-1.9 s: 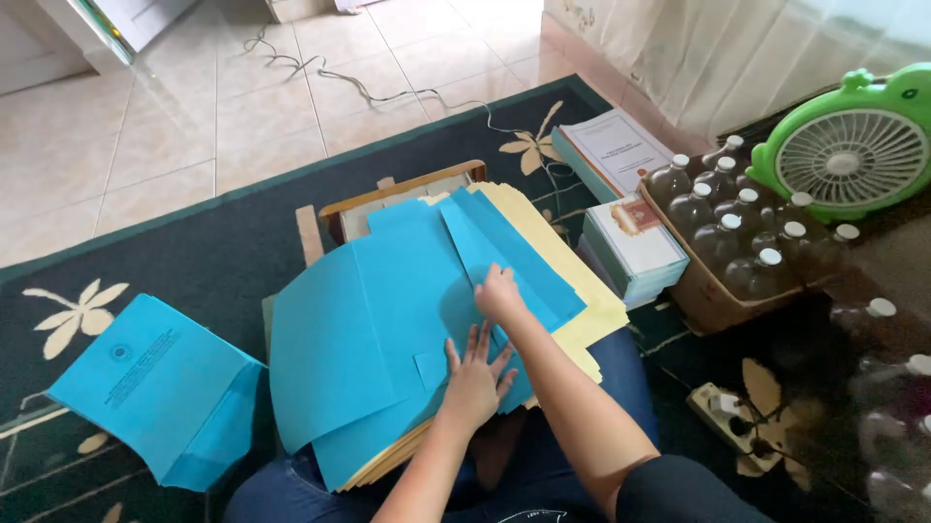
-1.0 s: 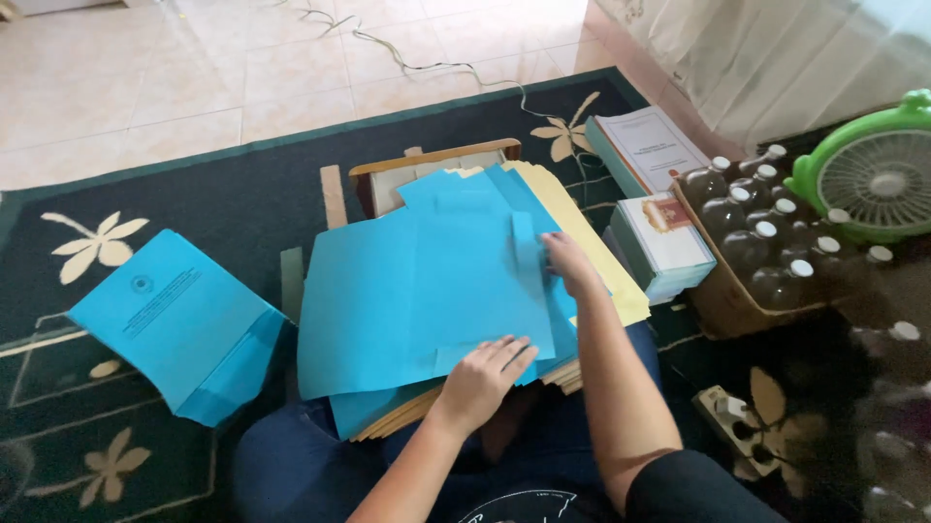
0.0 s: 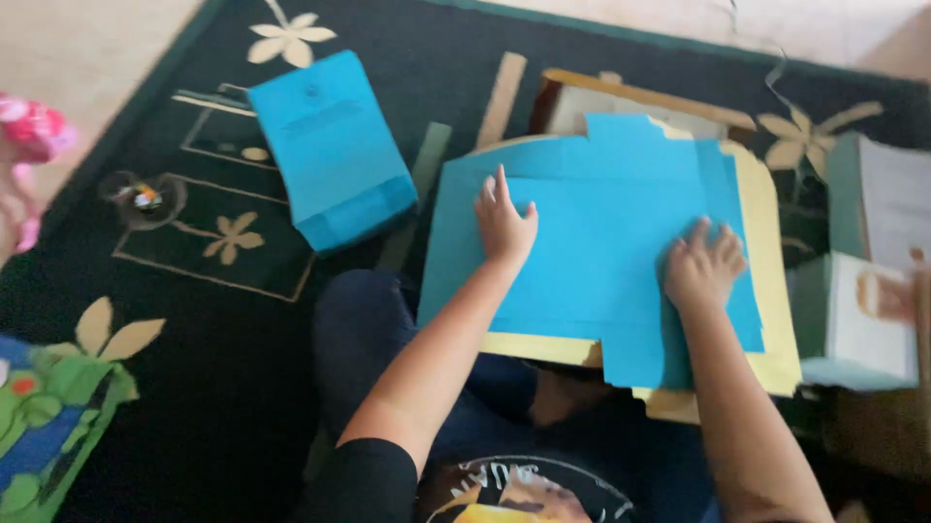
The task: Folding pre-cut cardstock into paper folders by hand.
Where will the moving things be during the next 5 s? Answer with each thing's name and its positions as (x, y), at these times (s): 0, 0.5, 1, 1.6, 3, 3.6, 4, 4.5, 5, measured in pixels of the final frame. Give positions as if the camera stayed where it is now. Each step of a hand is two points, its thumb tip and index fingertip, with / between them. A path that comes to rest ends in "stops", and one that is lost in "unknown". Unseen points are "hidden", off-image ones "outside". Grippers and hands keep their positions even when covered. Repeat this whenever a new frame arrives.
blue cardstock folder: (582, 250) (583, 246) (590, 253) (604, 264) (330, 121) (322, 132) (322, 115) stops
blue cardstock folder: (618, 150) (618, 150) (618, 150) (618, 150) (618, 150) (618, 150) (618, 150) (618, 150) (635, 200)
left hand: (530, 208)/(499, 169) (553, 209)/(536, 175) (550, 205)/(525, 173) (570, 271)/(551, 233) (312, 213)/(279, 196) (314, 217)/(281, 204) (338, 201)/(286, 177) (609, 322)/(620, 260) (619, 303)/(622, 251)
right hand: (679, 243)/(703, 222) (609, 189)/(623, 158) (651, 274)/(697, 255) (709, 285)/(714, 270) (392, 142)/(391, 112) (370, 184)/(383, 144) (402, 211)/(399, 165) (650, 343)/(661, 291) (672, 300)/(681, 282)

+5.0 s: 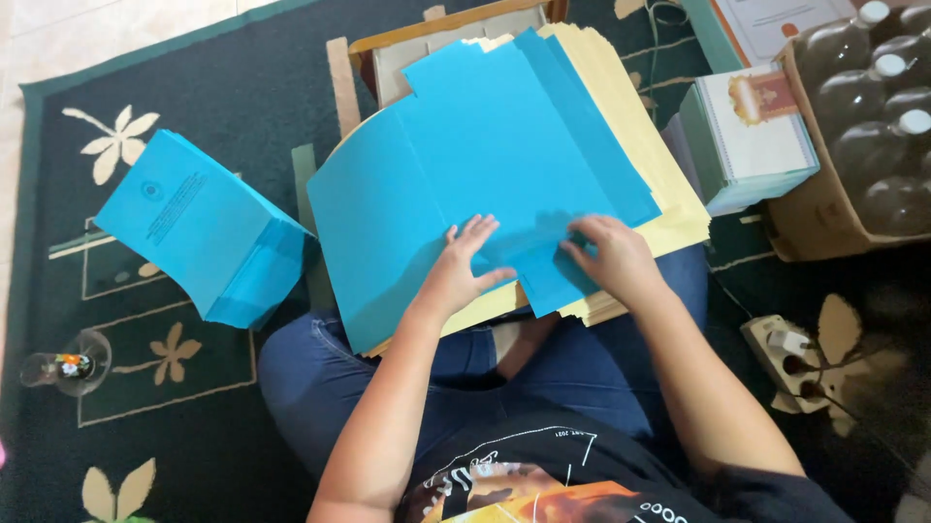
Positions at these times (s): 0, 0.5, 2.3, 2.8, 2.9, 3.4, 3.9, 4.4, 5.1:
blue cardstock folder: (473, 182) (469, 181) (410, 187) (495, 194) (468, 181) (471, 198) (480, 195) (491, 198) (477, 241)
left hand: (516, 280)/(500, 224) (533, 262)/(540, 237) (492, 273)/(516, 260) (368, 215)/(370, 205) (345, 200)/(334, 186) (453, 193)/(431, 161) (443, 186)/(412, 157) (473, 226)/(449, 194) (494, 312)/(478, 278)
right hand: (567, 249)/(569, 228) (566, 264)/(568, 229) (611, 45)/(624, 27) (706, 106)/(626, 117) (580, 132)/(587, 130) (490, 182)/(482, 139) (512, 131)/(533, 90) (573, 179)/(613, 147) (588, 211)/(600, 205)

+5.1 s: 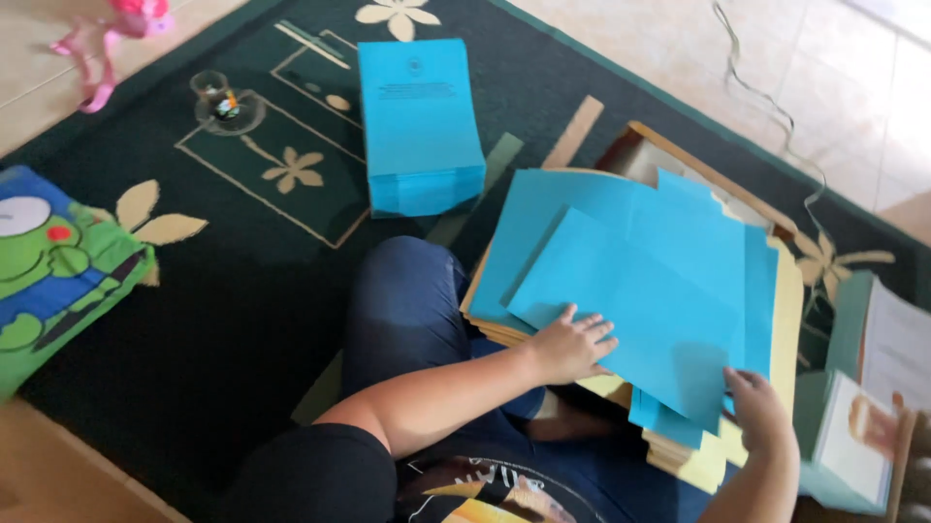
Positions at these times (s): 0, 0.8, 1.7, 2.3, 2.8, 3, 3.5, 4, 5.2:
blue cardstock folder: (633, 312) (599, 100) (429, 101) (423, 96) (424, 87) stops
blue cardstock folder: (655, 232) (655, 232) (655, 232) (655, 232) (655, 232) (655, 232) (631, 249) (626, 258) (610, 237)
left hand: (609, 369)/(615, 336) (472, 104)/(458, 86) (410, 160)/(381, 139) (407, 163)/(383, 146) (583, 273)/(595, 250) (627, 352)/(642, 308) (651, 340)/(643, 303) (644, 341)/(660, 321) (645, 356)/(685, 353)
right hand: (734, 368)/(734, 372) (625, 214)/(623, 211) (472, 143)/(495, 129) (476, 166)/(488, 156) (632, 320)/(641, 294) (664, 388)/(677, 357) (678, 364)/(689, 352) (692, 349)/(710, 341) (702, 328)/(711, 297)

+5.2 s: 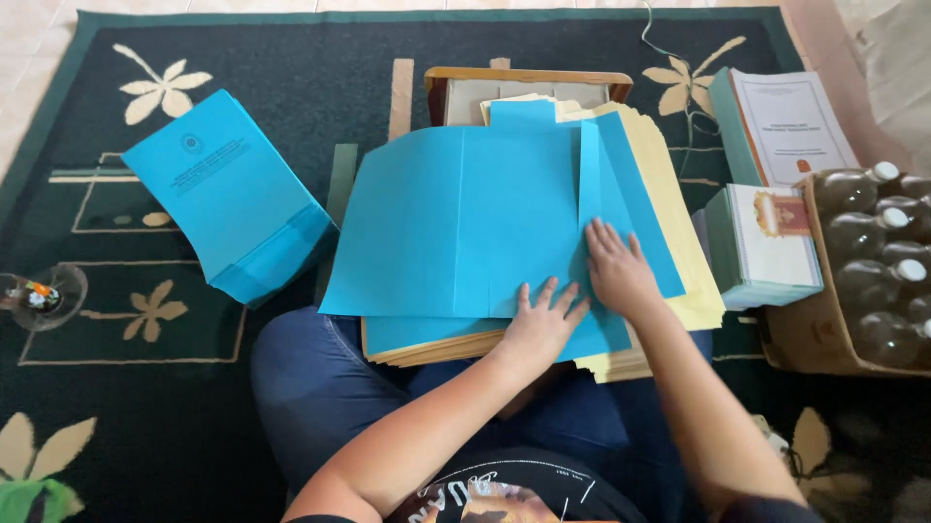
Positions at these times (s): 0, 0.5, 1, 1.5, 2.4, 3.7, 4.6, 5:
blue cardstock folder: (473, 221) (461, 223) (536, 241) (526, 228) (526, 250) (533, 294) (201, 186) (207, 191)
left hand: (555, 327)/(588, 302) (555, 322)/(581, 302) (534, 349)/(568, 348) (422, 232)/(405, 207) (482, 234)/(461, 201) (435, 375)/(435, 353) (188, 268)/(149, 266) (219, 281)/(180, 276)
right hand: (594, 263)/(586, 227) (555, 159)/(577, 133) (683, 246)/(699, 217) (617, 218)/(635, 202) (560, 187)/(586, 155) (693, 253)/(684, 246) (282, 190)/(288, 171) (293, 197)/(297, 175)

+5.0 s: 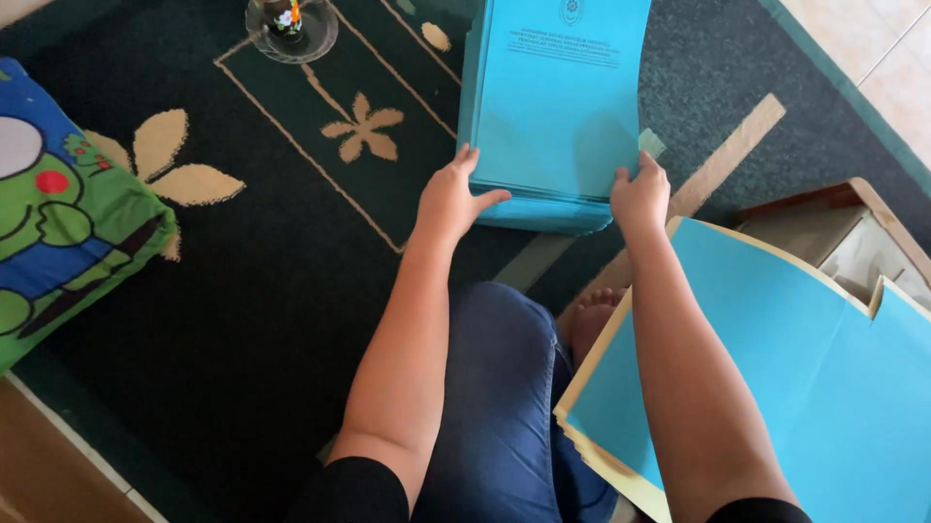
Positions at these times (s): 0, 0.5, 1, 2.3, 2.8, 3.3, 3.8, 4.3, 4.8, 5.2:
blue cardstock folder: (800, 392) (800, 392) (800, 392) (800, 392) (800, 392) (793, 441) (824, 470) (817, 471) (798, 463) (794, 451)
left hand: (509, 196)/(476, 150) (519, 194)/(490, 155) (643, 261)/(651, 222) (766, 479)/(789, 450) (768, 479)/(798, 448) (765, 478)/(796, 447) (764, 476)/(792, 443) (758, 469)/(786, 436) (755, 464)/(782, 430) (755, 464)/(781, 430)
right hand: (618, 172)/(641, 155) (615, 196)/(642, 175) (681, 351)/(711, 305) outside outside outside outside outside outside outside

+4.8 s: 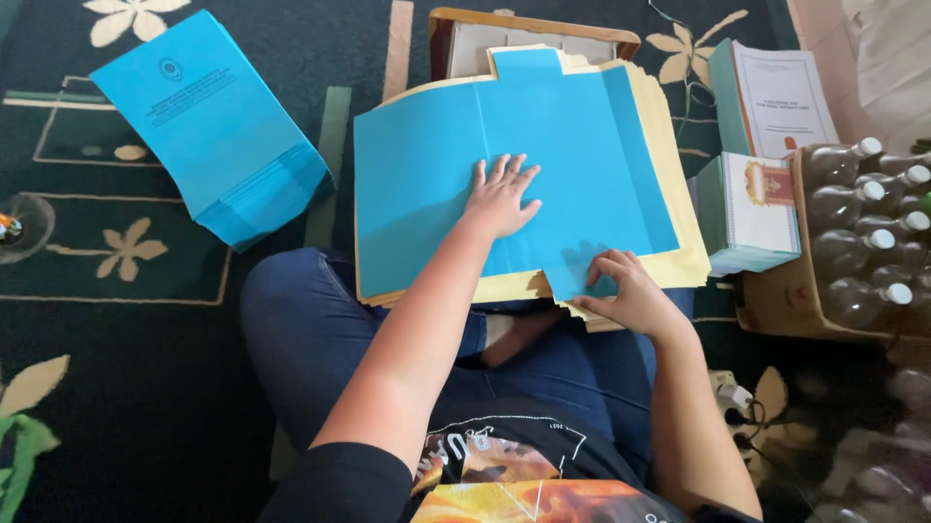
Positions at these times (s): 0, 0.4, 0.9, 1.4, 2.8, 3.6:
blue cardstock folder: (509, 174) (508, 170) (506, 178) (510, 173) (506, 164) (490, 161)
left hand: (535, 204)/(535, 169) (534, 204)/(533, 170) (534, 204)/(533, 170) (536, 204)/(534, 170) (533, 254)/(554, 247) (547, 281)/(572, 275)
right hand: (578, 305)/(594, 286) (574, 290)/(584, 278) (598, 269)/(624, 257) (622, 251)/(624, 234) (643, 247)/(653, 224) (588, 255)/(599, 219)

